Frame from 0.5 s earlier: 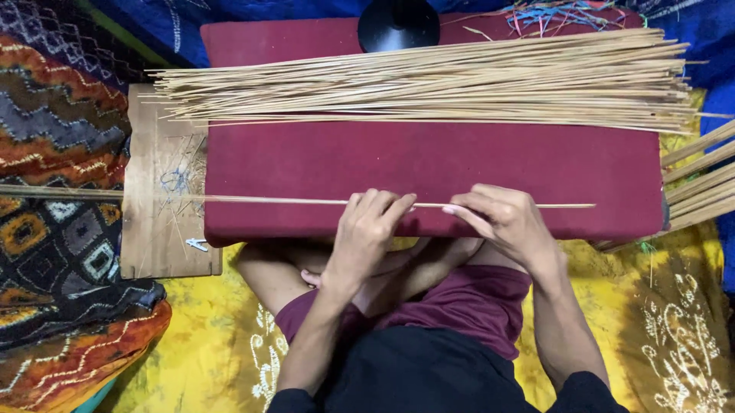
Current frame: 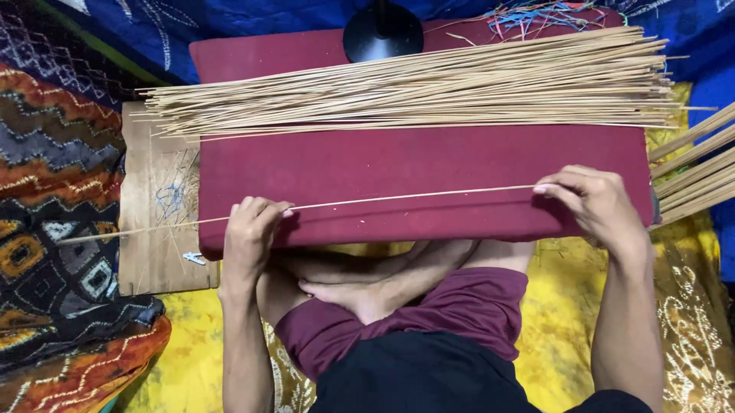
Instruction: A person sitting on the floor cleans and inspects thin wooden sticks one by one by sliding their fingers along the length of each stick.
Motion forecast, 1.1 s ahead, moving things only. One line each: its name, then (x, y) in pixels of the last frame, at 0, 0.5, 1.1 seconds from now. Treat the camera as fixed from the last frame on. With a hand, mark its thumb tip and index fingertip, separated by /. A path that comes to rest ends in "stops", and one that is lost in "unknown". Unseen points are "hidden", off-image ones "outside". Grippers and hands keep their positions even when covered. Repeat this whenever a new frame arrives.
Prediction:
thin wooden stick: (342, 203) (346, 207) (391, 204)
left hand: (286, 212)/(289, 203) (337, 213)/(339, 203) (215, 204)/(218, 215)
right hand: (545, 190)/(541, 184) (534, 195)/(530, 190) (622, 189)/(624, 178)

